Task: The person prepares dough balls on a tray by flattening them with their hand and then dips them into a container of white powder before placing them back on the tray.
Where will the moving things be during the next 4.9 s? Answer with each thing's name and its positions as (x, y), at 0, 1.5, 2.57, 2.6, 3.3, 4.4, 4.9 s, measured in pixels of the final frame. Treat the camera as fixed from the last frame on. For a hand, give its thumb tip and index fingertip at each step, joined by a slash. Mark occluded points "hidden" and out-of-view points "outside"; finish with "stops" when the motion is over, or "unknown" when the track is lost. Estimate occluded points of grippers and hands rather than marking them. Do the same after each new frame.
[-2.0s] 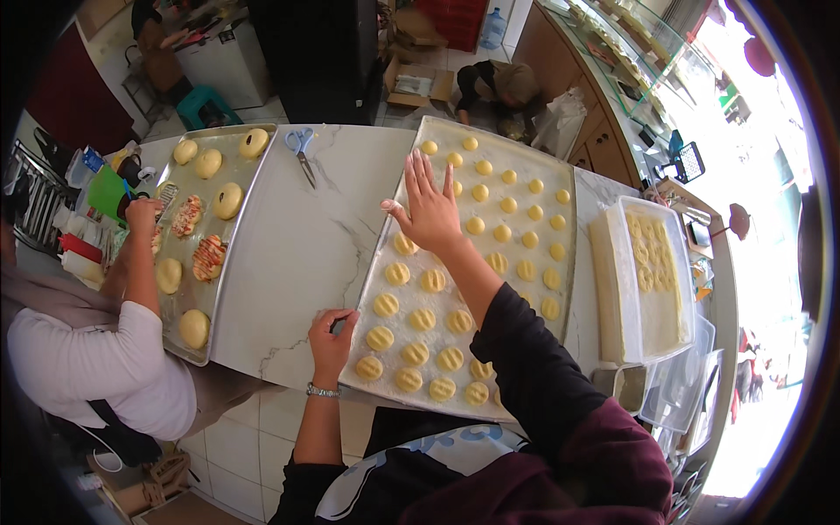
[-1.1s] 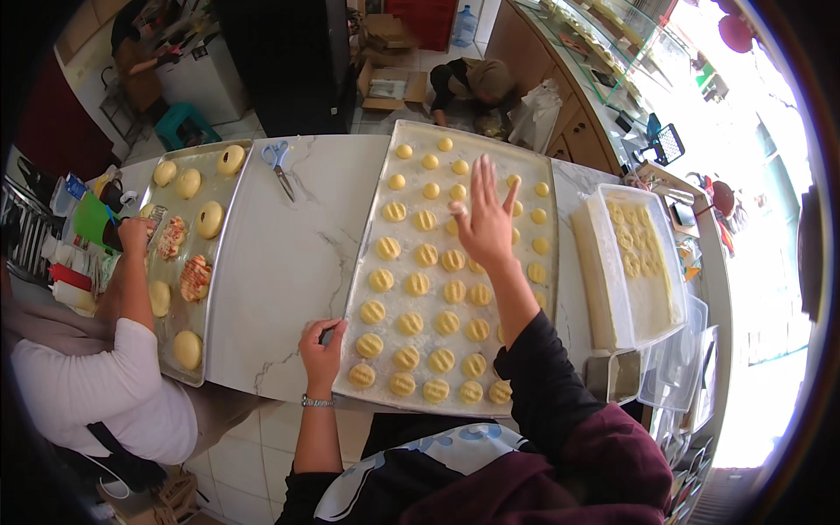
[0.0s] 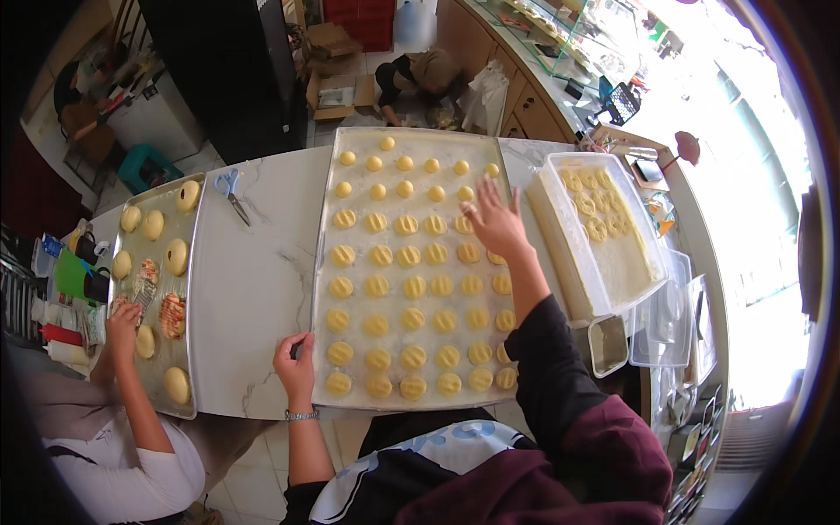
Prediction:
right hand: (468, 207)/(485, 181) (416, 197)/(429, 173) (325, 213)/(337, 184) (325, 206)/(337, 177) (353, 143)/(371, 117) (423, 160)/(441, 141) (468, 149)/(486, 129)

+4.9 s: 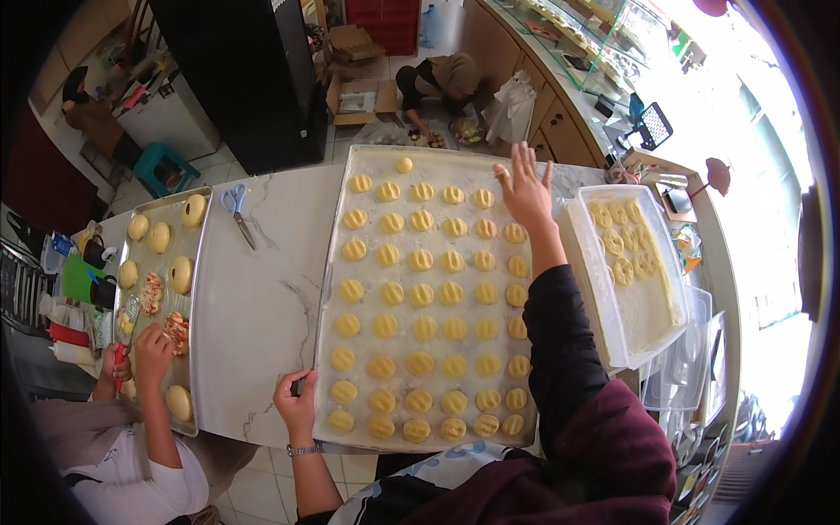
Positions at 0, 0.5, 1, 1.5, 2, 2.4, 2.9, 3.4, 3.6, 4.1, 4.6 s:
left hand: (313, 374)/(308, 373) (315, 375)/(308, 373) (321, 377)/(314, 375) (321, 358)/(317, 356) (305, 351)/(311, 353) (471, 437)/(474, 419) (616, 516)/(608, 501) (629, 512)/(621, 513) (608, 490)/(615, 489) (383, 439)/(383, 428) (306, 370)/(298, 356)
right hand: (493, 177)/(514, 154) (446, 114)/(479, 77) (388, 140)/(403, 113) (447, 231)/(454, 200) (467, 402)/(476, 395) (698, 377)/(693, 350) (715, 373)/(714, 363) (759, 352)/(761, 345) (769, 403)/(772, 402) (649, 392)/(645, 384) (512, 402)/(511, 388)

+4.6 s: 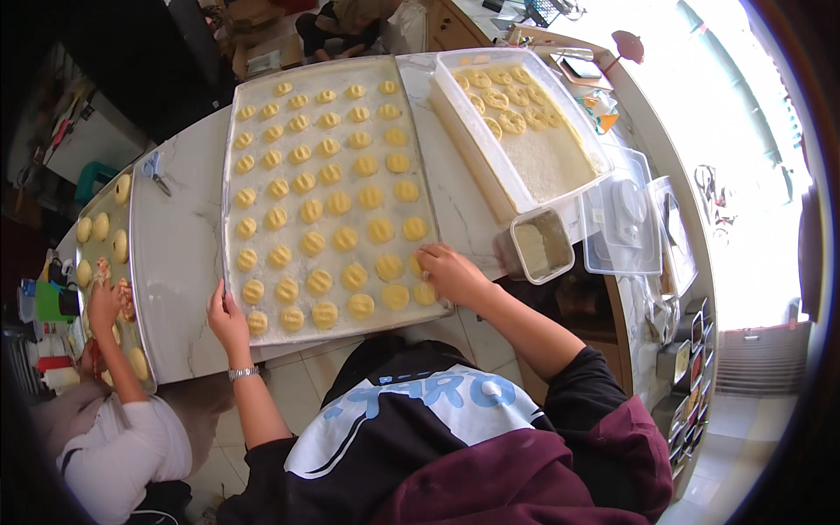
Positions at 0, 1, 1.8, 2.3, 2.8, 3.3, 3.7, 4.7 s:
flattened dough piece: (417, 262) (490, 159) (498, 153) stops
flattened dough piece: (425, 293) (425, 293) (484, 207) (517, 155) (515, 171) stops
flattened dough piece: (395, 297) (395, 297) (395, 297) (395, 297) (395, 297) (421, 268) (458, 229) (521, 197)
left hand: (228, 293)/(220, 282) (249, 321)/(239, 314) (251, 315)/(244, 308) (249, 319)/(241, 311) (249, 320)/(240, 312) (253, 317)/(244, 309) (250, 318)/(241, 311) (244, 322)/(235, 315)
right hand: (427, 275)/(420, 260) (493, 159)/(490, 150) (459, 265)/(450, 257) (517, 165)/(514, 152) (512, 164)/(510, 152) (432, 277)/(425, 267) (470, 235)/(464, 219) (500, 167)/(503, 152)

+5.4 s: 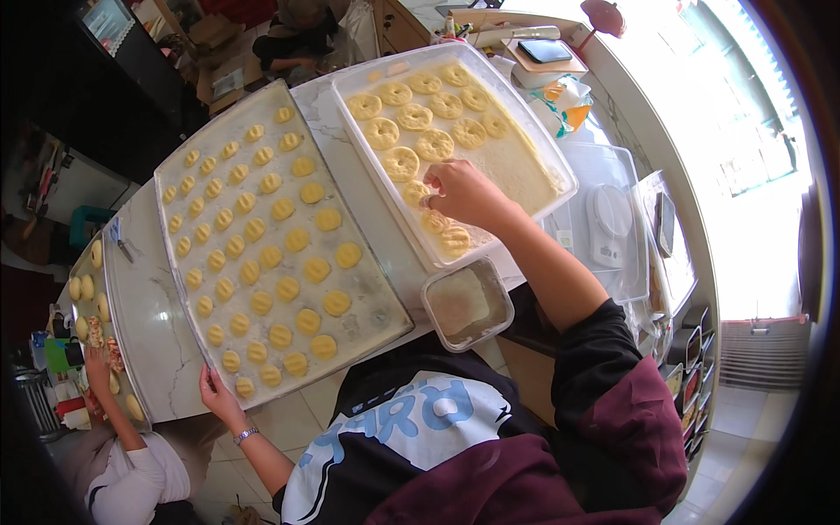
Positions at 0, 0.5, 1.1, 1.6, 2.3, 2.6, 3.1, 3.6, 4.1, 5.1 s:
flattened dough piece: (336, 302) (336, 302) (336, 302) (336, 302) (336, 302) (381, 244) (453, 156) (443, 174) stops
flattened dough piece: (348, 255) (348, 255) (348, 255) (348, 255) (348, 255) (348, 255) (348, 255) (348, 255) (348, 240) (459, 198)
right hand: (425, 206)/(431, 184) (443, 224)/(446, 204) (449, 237)/(440, 225) (456, 248)/(453, 225) (351, 312)/(346, 303) (347, 306)/(341, 297) (451, 163)/(453, 150) (449, 165)/(453, 150) (358, 259)/(352, 251) (467, 185)/(471, 169)

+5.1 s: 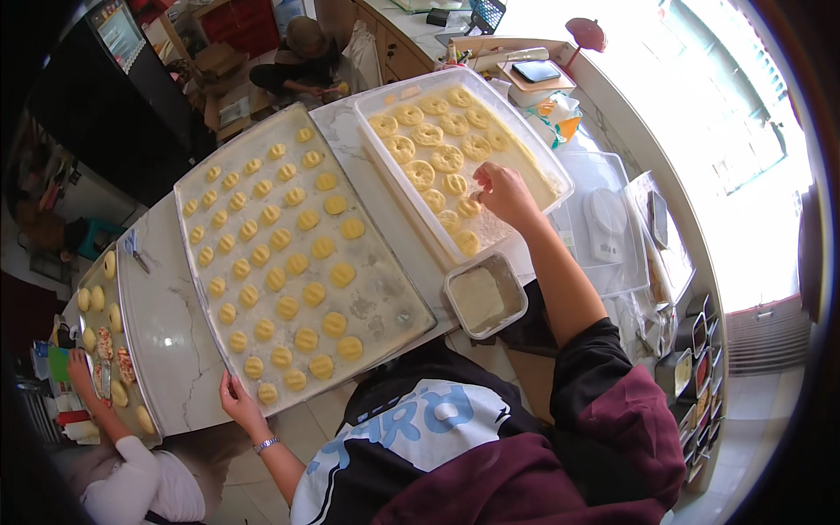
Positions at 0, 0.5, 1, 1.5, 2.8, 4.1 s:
flattened dough piece: (341, 274) (340, 275) (353, 274) (486, 230) stops
flattened dough piece: (322, 247) (322, 247) (322, 247) (322, 247) (364, 266) (473, 174)
right hand: (475, 194)/(477, 180) (351, 279)/(348, 269) (367, 283)/(362, 259) (491, 230)/(484, 216) (379, 269)/(373, 251) (356, 231)/(350, 225)

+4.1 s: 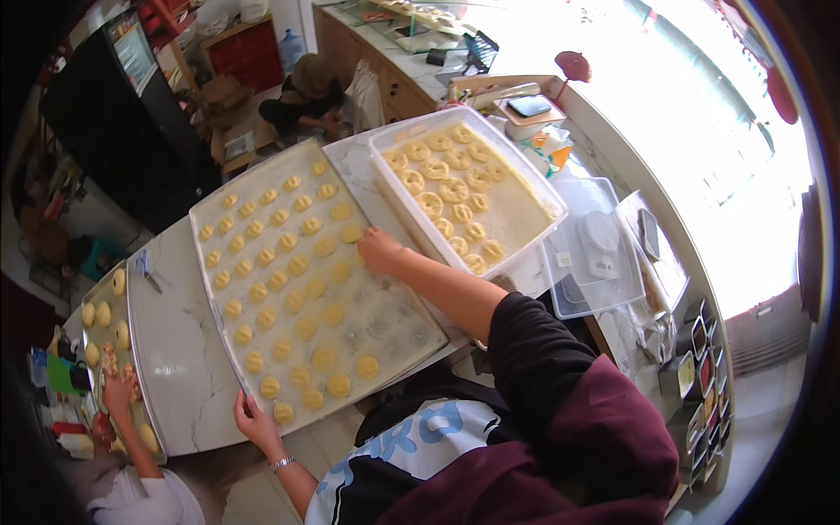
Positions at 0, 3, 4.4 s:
flattened dough piece: (366, 249) (491, 224) (491, 224)
left hand: (247, 398)/(240, 392) (233, 405)/(229, 404) (250, 393)/(246, 393)
right hand: (369, 260)/(363, 255) (508, 248)/(507, 237) (377, 369)/(365, 364)

